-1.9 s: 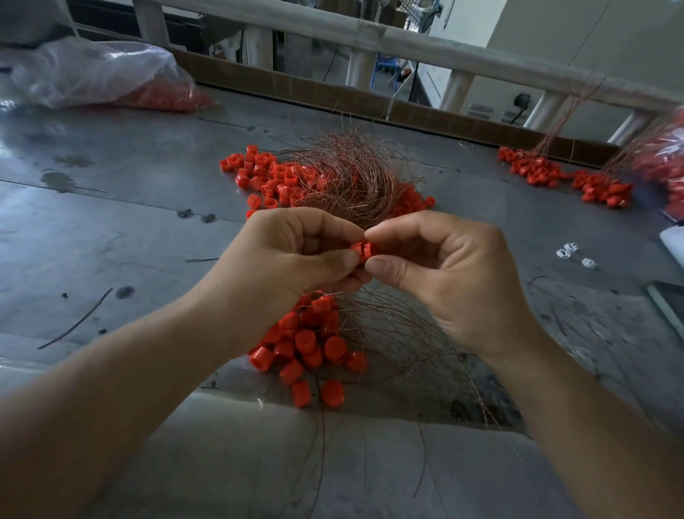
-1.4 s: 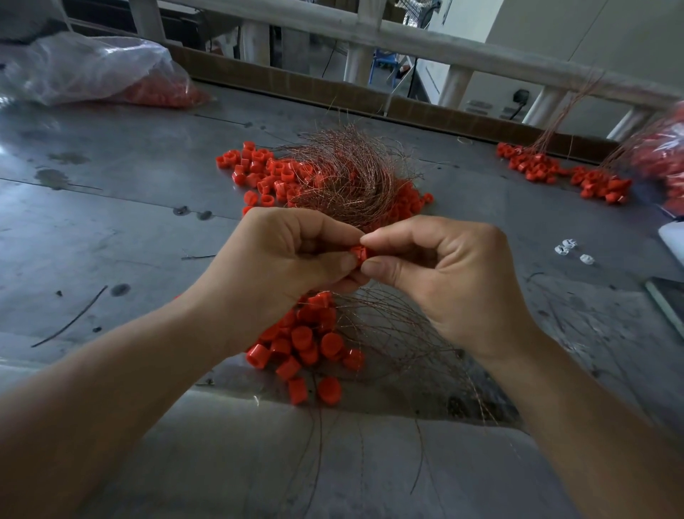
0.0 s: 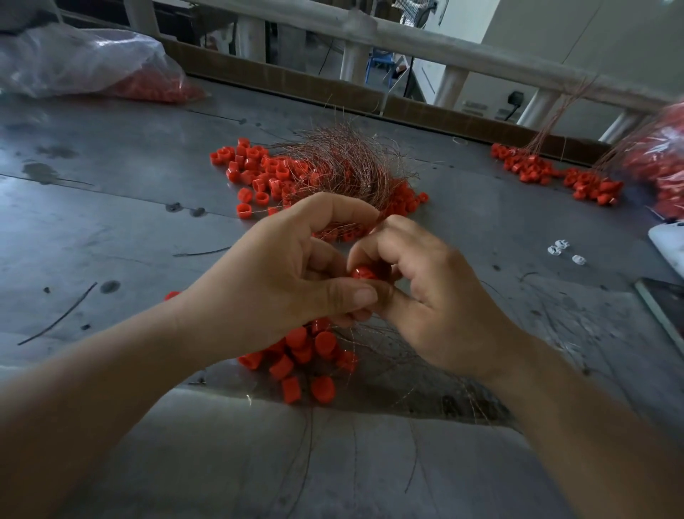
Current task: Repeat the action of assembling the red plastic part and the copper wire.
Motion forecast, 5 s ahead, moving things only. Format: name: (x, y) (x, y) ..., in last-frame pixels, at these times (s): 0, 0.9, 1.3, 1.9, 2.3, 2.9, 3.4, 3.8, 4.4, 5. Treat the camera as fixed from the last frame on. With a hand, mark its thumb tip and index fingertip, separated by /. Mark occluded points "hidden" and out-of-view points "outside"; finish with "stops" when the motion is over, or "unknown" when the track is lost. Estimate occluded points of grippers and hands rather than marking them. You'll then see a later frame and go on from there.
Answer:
red plastic cap: (364, 275) (370, 251) (360, 246) (340, 237) (314, 256) (286, 276) (268, 289) (268, 289) (268, 289) hidden
thin copper wire: hidden hidden hidden (353, 222) (354, 229) (356, 294) (368, 294) (368, 294) (368, 294) hidden
red plastic cap: (244, 211) (244, 211) (244, 211) (244, 211) (244, 211) (244, 211) (244, 211) (242, 207) (273, 217) (329, 236)
left hand: (389, 299)/(389, 219) (372, 269)/(383, 206) (388, 281)/(394, 194) (360, 255)/(372, 200) (325, 245)/(326, 195) (307, 299)/(315, 266) (215, 178)/(235, 162) (236, 205)/(246, 186) (322, 186)/(311, 165) (352, 257)/(357, 238)
right hand: (342, 282)/(345, 273) (360, 238)/(346, 251) (354, 264)/(343, 269) (336, 263)/(337, 219) (365, 239)/(359, 249) (368, 294)/(370, 299) (387, 275)/(383, 281) (386, 270)/(390, 277) (425, 213)/(433, 233) (380, 234)/(366, 224)

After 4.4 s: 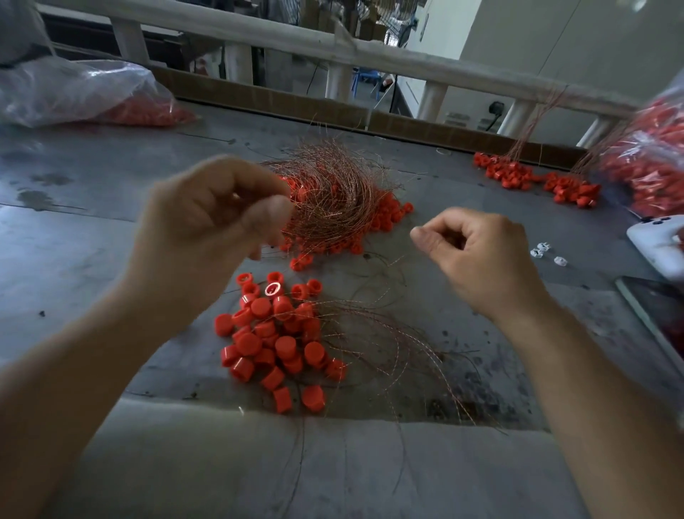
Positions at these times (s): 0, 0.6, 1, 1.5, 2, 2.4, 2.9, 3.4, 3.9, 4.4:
red plastic cap: (261, 241) (311, 260) (312, 264) (307, 266) (303, 267) (305, 269) (306, 269) (301, 252) (308, 256) (312, 254)
thin copper wire: hidden hidden (378, 265) (377, 265) (402, 211) (369, 235) (364, 226) (387, 232) (345, 254) (343, 263)
left hand: (306, 211)/(296, 191) (338, 275)/(343, 256) (339, 283)/(340, 268) (338, 284)/(340, 267) (353, 284)/(343, 267) (344, 287)/(344, 267) (341, 290)/(347, 267) (325, 286)/(343, 244) (342, 293)/(341, 244) (332, 290)/(349, 233)
right hand: (409, 227)/(418, 247) (369, 249)/(356, 239) (386, 254)/(382, 244) (374, 258)/(382, 262) (416, 205)/(431, 213) (395, 239)/(380, 234) (387, 245)/(369, 214) (391, 224)/(401, 194) (349, 253)/(357, 252) (349, 265)/(353, 266)

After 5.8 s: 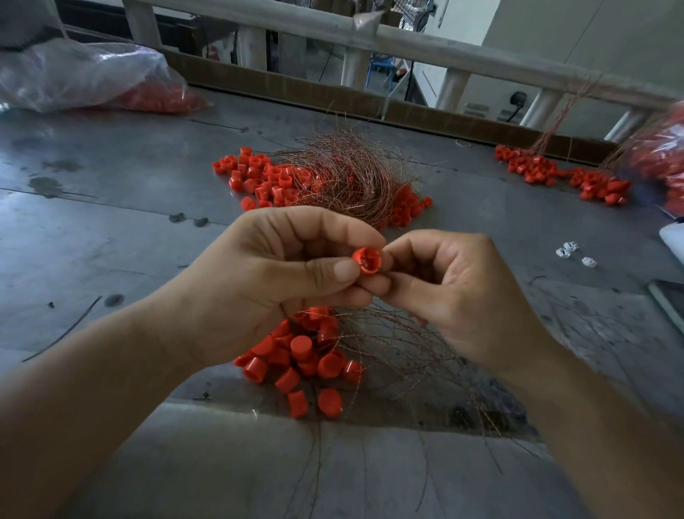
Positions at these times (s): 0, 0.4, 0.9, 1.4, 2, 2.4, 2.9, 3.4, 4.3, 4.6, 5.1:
red plastic cap: (368, 260) (363, 260) (360, 255) (359, 259) (354, 259) (345, 253) (342, 252) (341, 256) (338, 262) (343, 267) (353, 279)
small red plastic insert: hidden hidden hidden hidden (425, 212) (378, 236) (366, 248) (365, 244) (347, 262) (350, 267) (360, 278)
left hand: (372, 284)/(389, 245) (350, 284)/(382, 254) (348, 274)/(384, 249) (348, 279)/(384, 252) (354, 278)/(377, 254) (338, 273)/(370, 247) (337, 271)/(363, 250) (335, 275)/(364, 250) (336, 278)/(364, 249) (339, 282)/(373, 254) (350, 290)/(376, 264)
right hand: (354, 286)/(363, 283) (427, 215)/(419, 214) (418, 226)/(396, 192) (412, 226)/(409, 221) (413, 214)/(410, 201) (383, 239)/(369, 231) (370, 263)/(357, 240) (365, 257)/(355, 245) (333, 278)/(336, 244) (340, 284)/(339, 252) (341, 292)/(345, 263)

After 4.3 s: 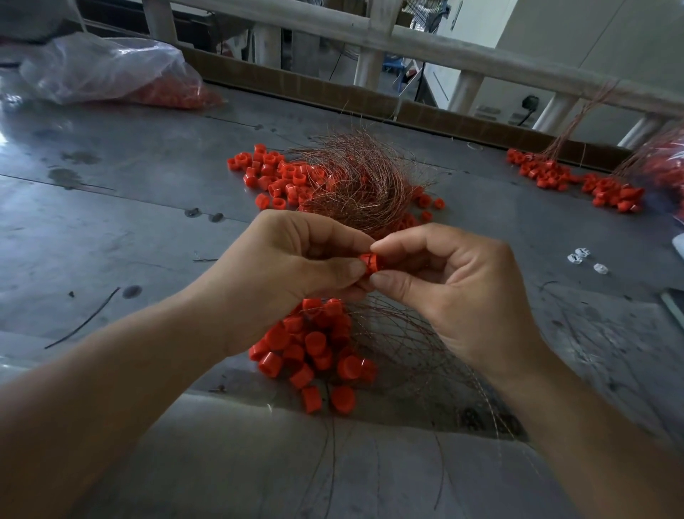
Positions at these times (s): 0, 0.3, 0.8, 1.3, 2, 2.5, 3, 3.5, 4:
red plastic cap: (366, 263) (371, 269) (380, 280) (387, 281) (391, 271) (390, 279) (389, 321) (394, 290) (389, 300)
small red plastic insert: (374, 263) (378, 269) (385, 280) (391, 281) (396, 271) (393, 278) hidden hidden hidden
left hand: (363, 280)/(390, 251) (368, 283)/(400, 257) (377, 291)/(402, 266) (388, 297)/(416, 275) (383, 289)/(399, 275) (393, 303)/(407, 284) (389, 340)/(406, 279) (422, 350)/(428, 232) (422, 330)/(435, 212)
right hand: (359, 279)/(364, 246) (367, 285)/(368, 254) (366, 293)/(371, 264) (373, 292)/(385, 268) (381, 286)/(389, 253) (375, 294)/(382, 262) (384, 347)/(372, 313) (373, 282)/(369, 285) (371, 294)/(368, 299)

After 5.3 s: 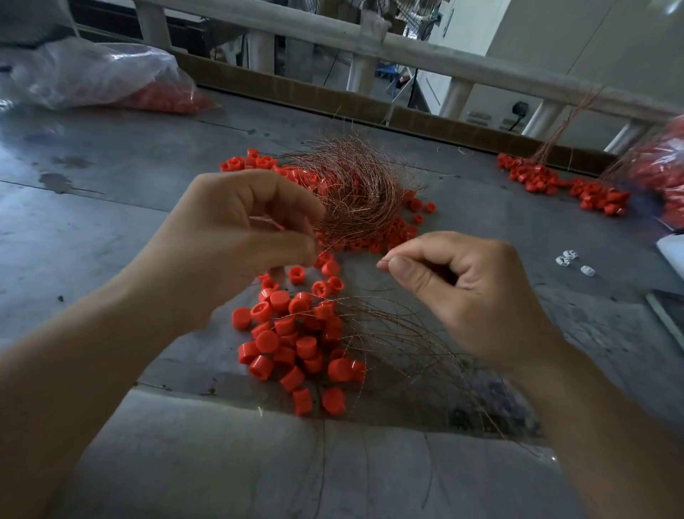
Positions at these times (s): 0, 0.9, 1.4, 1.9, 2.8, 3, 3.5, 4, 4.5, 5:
red plastic cap: hidden hidden hidden hidden (344, 262) (347, 266) (350, 270) (352, 273) (356, 274) (336, 261)
thin copper wire: hidden hidden hidden hidden hidden (372, 224) (378, 221) (371, 230) (367, 245) (447, 190)
left hand: (319, 267)/(332, 221) (275, 200)/(284, 191) (242, 212)/(265, 190) (246, 191)/(249, 186) (360, 281)/(379, 247) (360, 283)/(375, 255) (366, 290)/(374, 252) (363, 289)/(371, 271) (367, 284)/(375, 272) (357, 272)/(358, 264)
right hand: (386, 258)/(370, 267) (378, 290)/(369, 290) (383, 263)/(385, 269) (427, 228)/(424, 243) (368, 227)/(373, 207) (375, 219)/(375, 215) (393, 219)/(391, 216) (393, 242)/(383, 238) (385, 264)/(372, 242) (465, 191)/(462, 186)

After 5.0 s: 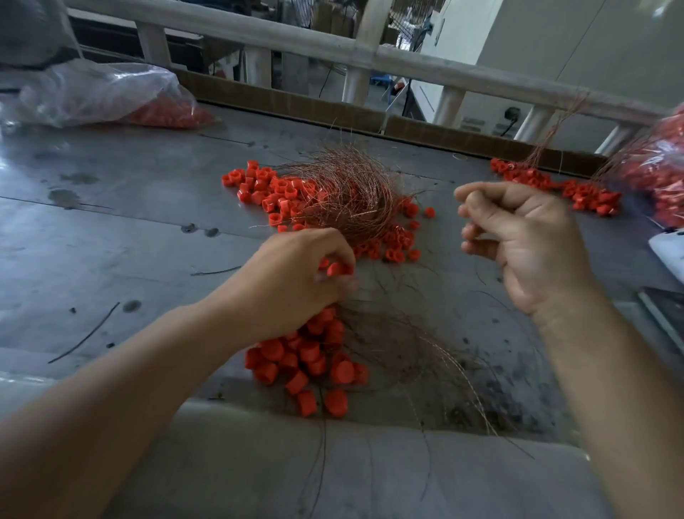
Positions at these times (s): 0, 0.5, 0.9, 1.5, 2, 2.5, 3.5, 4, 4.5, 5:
red plastic cap: (340, 269) hidden hidden hidden (345, 253) (352, 250) (370, 256) (370, 259) (374, 257) (365, 255)
thin copper wire: (444, 199) (394, 225) (375, 227) (357, 243) (376, 240) (366, 256) (384, 257) (385, 261) (391, 269) hidden
left hand: (360, 279)/(361, 271) (350, 243)/(353, 188) (334, 230)/(348, 208) (352, 249)/(358, 261) (365, 281)/(361, 248) (357, 277)/(373, 236) (353, 272)/(391, 247) (355, 277)/(393, 236) (375, 283)/(395, 255) (355, 275)/(382, 251)
right hand: (461, 199)/(458, 195) (412, 228)/(404, 216) (408, 235)/(400, 223) (365, 250)/(359, 240) (389, 236)/(380, 235) (369, 257)/(362, 263) (380, 261)/(376, 265) (379, 265)/(379, 269) (372, 278)/(397, 261) (437, 238)/(441, 243)

